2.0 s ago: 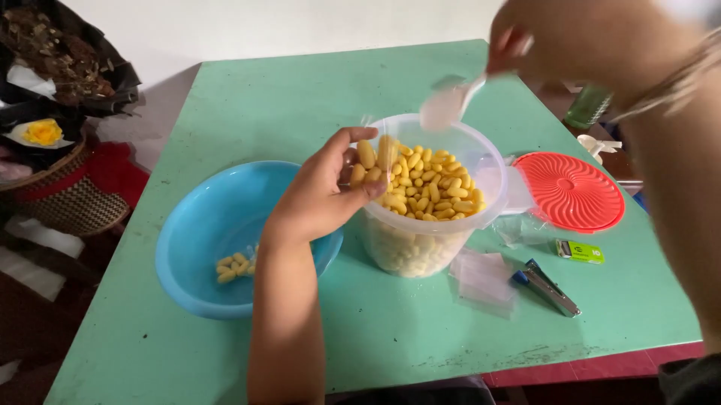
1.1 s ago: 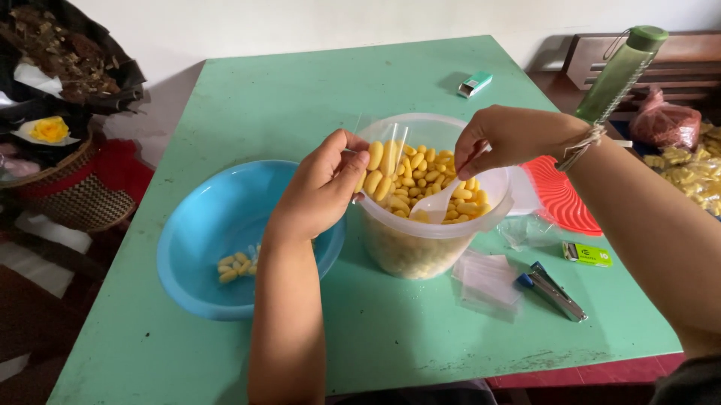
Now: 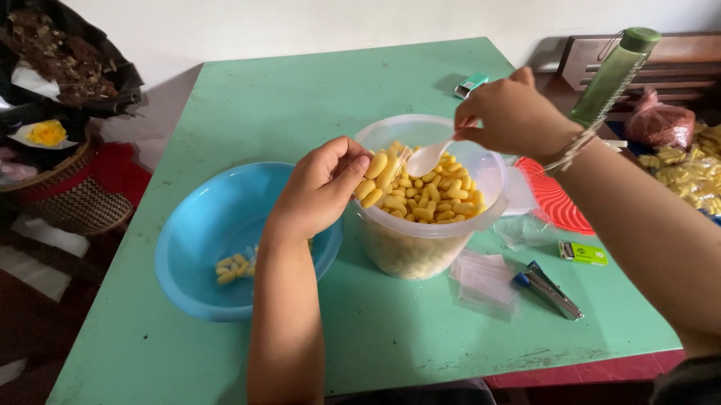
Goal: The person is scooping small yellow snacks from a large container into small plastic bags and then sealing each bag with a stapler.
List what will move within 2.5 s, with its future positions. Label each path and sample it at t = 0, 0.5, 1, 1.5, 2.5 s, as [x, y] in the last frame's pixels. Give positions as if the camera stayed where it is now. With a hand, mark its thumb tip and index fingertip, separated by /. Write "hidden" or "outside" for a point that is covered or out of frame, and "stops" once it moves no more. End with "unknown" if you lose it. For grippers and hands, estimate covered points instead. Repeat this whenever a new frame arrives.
white plastic spoon: [437, 152] [431, 164] [418, 174] [427, 183] [444, 122]
small clear bag of yellow snacks: [379, 177] [379, 179] [380, 180] [378, 179] [394, 183]
left hand: [365, 160]/[367, 171] [365, 159]/[374, 166] [367, 160]/[376, 167] [366, 161]/[375, 168] [382, 165]/[386, 175]
right hand: [456, 139]/[463, 135] [448, 154]/[449, 146] [437, 164]/[434, 158] [447, 171]/[444, 164] [473, 95]/[475, 95]

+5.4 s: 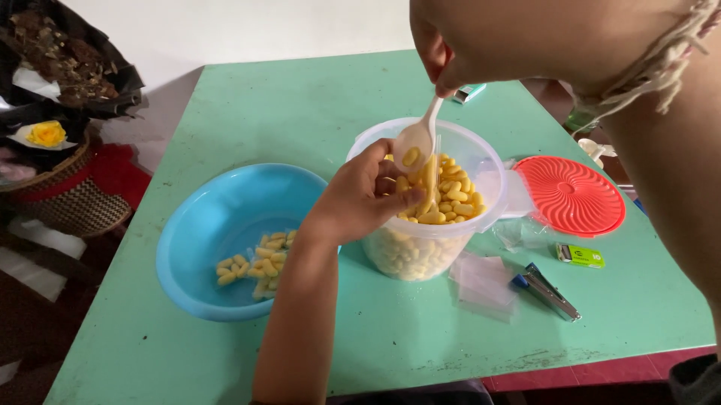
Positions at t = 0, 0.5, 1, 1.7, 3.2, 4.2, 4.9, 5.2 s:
white plastic spoon: [427, 121] [423, 117] [420, 113] [455, 120] [446, 194] stops
small clear bag of yellow snacks: [412, 188] [409, 186] [405, 183] [392, 174] [446, 369] [449, 390] [440, 363] [445, 379]
left hand: [423, 196]/[413, 162] [408, 159]/[403, 163] [403, 150]/[387, 168] [388, 143]/[390, 149] [440, 336]/[437, 328] [434, 352]/[438, 354] [425, 344]/[432, 337] [427, 347]/[435, 353]

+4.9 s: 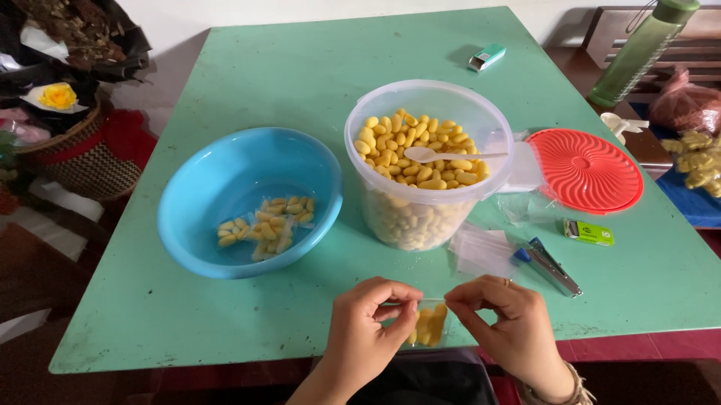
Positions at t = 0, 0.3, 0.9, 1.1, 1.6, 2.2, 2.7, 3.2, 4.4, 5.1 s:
small clear bag of yellow snacks: [428, 324] [432, 339] [431, 339] [424, 329] [419, 317] [414, 314] [415, 313] [405, 304] [415, 310] [413, 306]
blue and silver stapler: [550, 268] [550, 268] [550, 268] [550, 268] [550, 268] [550, 268] [550, 268] [550, 268] [461, 295] [479, 294]
left hand: [414, 305]/[422, 299] [415, 308]/[423, 313] [429, 314]/[433, 321] [421, 317]/[431, 318] [420, 296]/[419, 301] [414, 290]/[414, 294] [415, 289]/[415, 292] [403, 279]/[402, 282] [423, 287]/[422, 291] [420, 280]/[421, 282]
right hand: [451, 304]/[448, 302] [457, 315]/[455, 312] [445, 318]/[442, 307] [441, 317]/[441, 315] [438, 309]/[436, 310] [437, 309]/[433, 306] [437, 308]/[433, 304] [524, 264]/[527, 238] [428, 297]/[445, 303] [438, 302]/[432, 292]

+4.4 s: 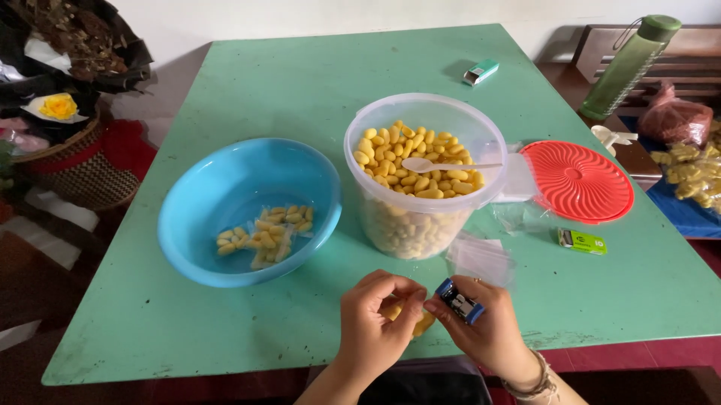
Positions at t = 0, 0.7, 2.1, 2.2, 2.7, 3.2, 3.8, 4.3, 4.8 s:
small clear bag of yellow snacks: [415, 317] [412, 313] [401, 313] [400, 313] [401, 315] [409, 322] [401, 294] [393, 286] [399, 283]
blue and silver stapler: [460, 301] [478, 300] [432, 314] [431, 313] [426, 309] [426, 304] [441, 278] [473, 279] [475, 288]
left hand: [423, 293]/[422, 298] [420, 287]/[420, 289] [419, 297]/[398, 261] [420, 298]/[397, 265] [419, 300]/[395, 268] [416, 284]/[400, 263] [418, 298]/[411, 283] [404, 287]/[397, 271] [426, 305]/[413, 275]
right hand: [427, 304]/[443, 310] [436, 309]/[431, 299] [435, 276]/[450, 297] [435, 274]/[450, 297] [432, 274]/[445, 293] [432, 268]/[449, 292] [456, 253]/[455, 275] [427, 297]/[429, 291] [426, 291]/[433, 298]

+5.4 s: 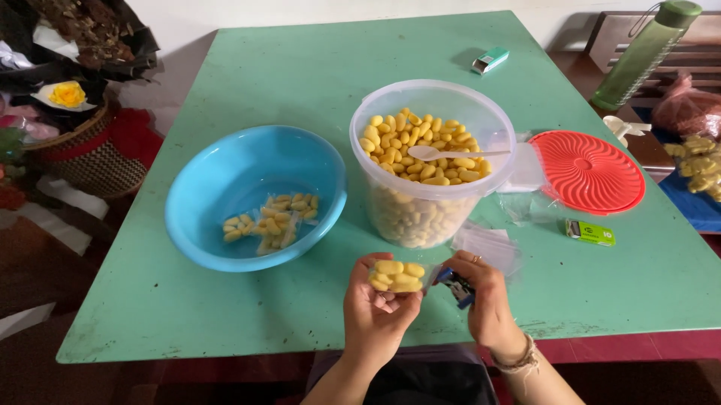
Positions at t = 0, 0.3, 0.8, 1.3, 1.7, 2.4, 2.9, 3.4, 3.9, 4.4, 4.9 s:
small clear bag of yellow snacks: [399, 277] [407, 276] [412, 287] [418, 291] [418, 299] [336, 262] [235, 217] [251, 223] [259, 247] stops
blue and silver stapler: [457, 288] [440, 301] [440, 296] [437, 300] [435, 295] [503, 252] [552, 250] [546, 252] [545, 252] [545, 251] [557, 254]
left hand: [421, 294]/[394, 263] [426, 296]/[395, 263] [420, 298]/[400, 264] [425, 295]/[402, 261] [426, 305]/[405, 260] [366, 282]/[355, 259] [243, 231]/[240, 221] [229, 220]/[237, 227] [365, 248]/[358, 220] [472, 292]/[480, 254] [448, 274]/[457, 279]
right hand: [487, 288]/[440, 291] [455, 270]/[460, 298] [462, 270]/[447, 288] [462, 271]/[443, 286] [457, 265]/[448, 290] [536, 240]/[488, 246] [531, 250]/[560, 239] [525, 252]/[549, 240] [527, 254]/[550, 238] [524, 253]/[547, 238] [485, 276]/[491, 255]

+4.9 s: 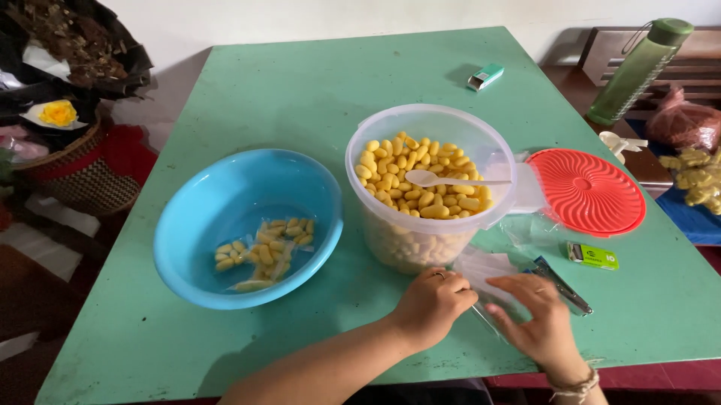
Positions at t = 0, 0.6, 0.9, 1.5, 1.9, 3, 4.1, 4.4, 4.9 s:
white plastic spoon: [445, 180] [445, 180] [445, 180] [445, 180] [445, 180] [433, 186] [457, 151] [465, 128] [453, 126]
small empty clear plastic bag: [482, 306] [482, 290] [481, 295] [481, 282] [472, 274] [368, 161] [391, 152] [396, 151] [401, 150]
left hand: [449, 302]/[458, 308] [489, 309]/[480, 266] [483, 301]/[489, 292] [480, 289]/[473, 264] [474, 284]/[458, 251] [357, 166]/[348, 117] [381, 143]/[373, 105] [383, 145]/[378, 106] [387, 147]/[386, 110]
right hand: [488, 305]/[492, 283] [485, 306]/[483, 288] [492, 305]/[485, 304] [508, 316]/[491, 286] [492, 300]/[499, 263] [464, 170]/[458, 172] [492, 140]/[476, 139] [512, 115]/[495, 117] [496, 110]/[483, 111]

